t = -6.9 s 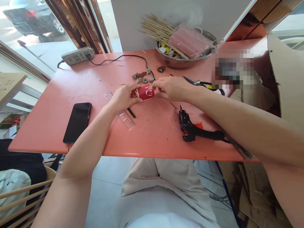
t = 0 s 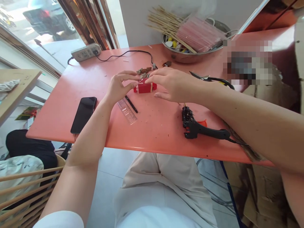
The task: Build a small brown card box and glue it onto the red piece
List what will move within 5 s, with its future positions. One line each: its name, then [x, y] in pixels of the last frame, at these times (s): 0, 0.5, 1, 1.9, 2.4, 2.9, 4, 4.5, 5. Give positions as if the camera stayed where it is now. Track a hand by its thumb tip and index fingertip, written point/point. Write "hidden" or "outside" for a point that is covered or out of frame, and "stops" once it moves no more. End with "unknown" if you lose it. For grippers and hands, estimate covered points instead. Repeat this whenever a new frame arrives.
red wheeled piece with brown card box: [145, 87] [145, 86] [146, 86] [147, 87] [148, 92] stops
brown card strip with tan back: [247, 148] [247, 148] [247, 148] [247, 148] [247, 148] [247, 148] [247, 148] [248, 127] [242, 107]
left hand: [136, 84]/[139, 80] [135, 79]/[139, 80] [136, 96]/[135, 89] [144, 95]/[144, 87] [143, 101]/[145, 86] [139, 100]/[144, 90] [145, 98]/[146, 90] [147, 97]/[145, 87] [145, 97]/[144, 88]
right hand: [151, 95]/[140, 86] [158, 90]/[148, 84] [154, 88]/[148, 82] [174, 84]/[169, 79] [190, 74]/[186, 74] [195, 50]/[189, 55] [229, 58]/[221, 56] [232, 116]/[242, 124] [232, 109]/[240, 116]

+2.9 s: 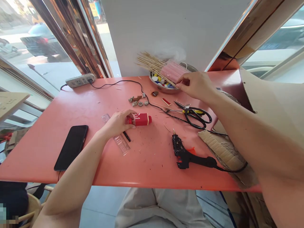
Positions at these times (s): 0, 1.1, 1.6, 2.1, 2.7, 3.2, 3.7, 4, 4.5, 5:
red wheeled piece with brown card box: [141, 119] [140, 119] [139, 118] [140, 118] [139, 118] [139, 118] [139, 118] [139, 118] [142, 118] [148, 119]
brown card strip with tan back: [224, 154] [224, 154] [225, 154] [218, 137] hidden hidden [250, 116] [227, 111] [169, 109] [104, 88]
left hand: [132, 126]/[136, 116] [138, 124]/[138, 115] [139, 123]/[137, 113] [138, 123]/[136, 114] [138, 123]/[135, 114] [138, 123]/[135, 115] [138, 123]/[135, 115] [136, 122]/[135, 115] [159, 126]/[153, 116] [113, 95]/[108, 94]
right hand: [176, 85]/[172, 88] [202, 94]/[196, 91] [214, 142]/[223, 150] [213, 136]/[220, 143] unknown

